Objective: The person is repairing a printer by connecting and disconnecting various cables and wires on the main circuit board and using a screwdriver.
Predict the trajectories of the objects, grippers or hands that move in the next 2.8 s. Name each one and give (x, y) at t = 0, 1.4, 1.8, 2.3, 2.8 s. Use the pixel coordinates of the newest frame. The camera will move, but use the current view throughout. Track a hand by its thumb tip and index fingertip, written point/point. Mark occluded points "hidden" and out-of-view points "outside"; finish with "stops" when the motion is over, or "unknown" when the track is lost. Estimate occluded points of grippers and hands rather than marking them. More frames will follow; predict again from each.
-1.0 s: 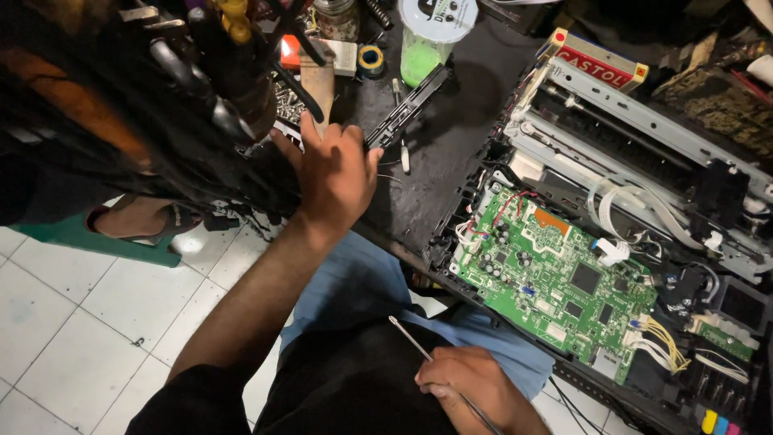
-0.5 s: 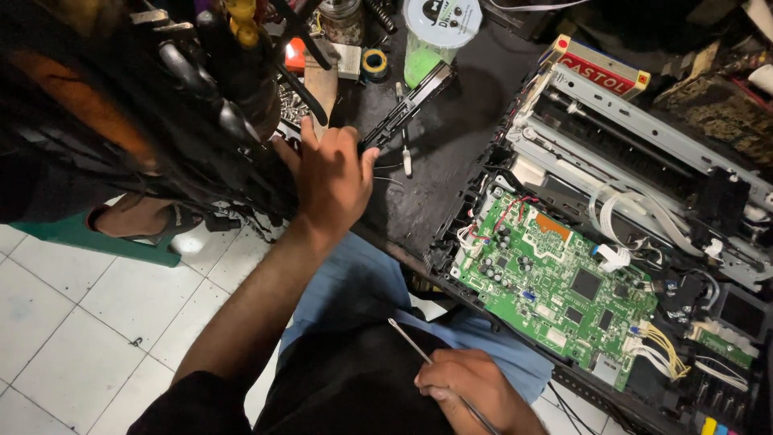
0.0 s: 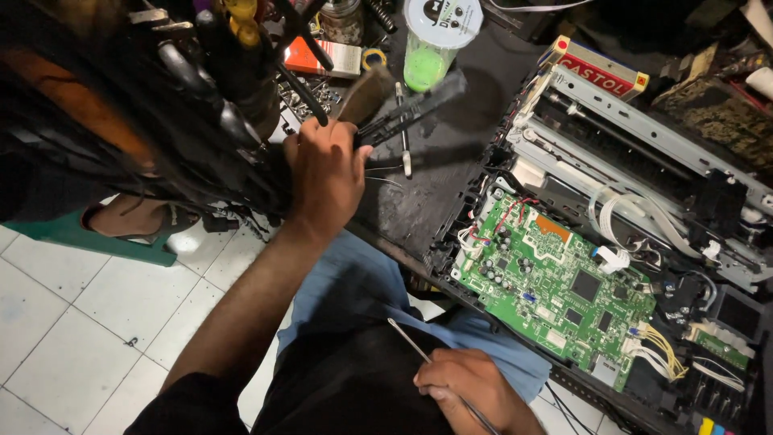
black plastic strip: (411, 111) (411, 142) stops
wooden-handled paintbrush: (360, 101) (390, 118) (384, 114) (387, 132) (384, 135)
left hand: (368, 152)/(356, 139) (356, 115)/(381, 110) (347, 124)/(369, 119) (343, 125)/(382, 102) (353, 124)/(379, 108)

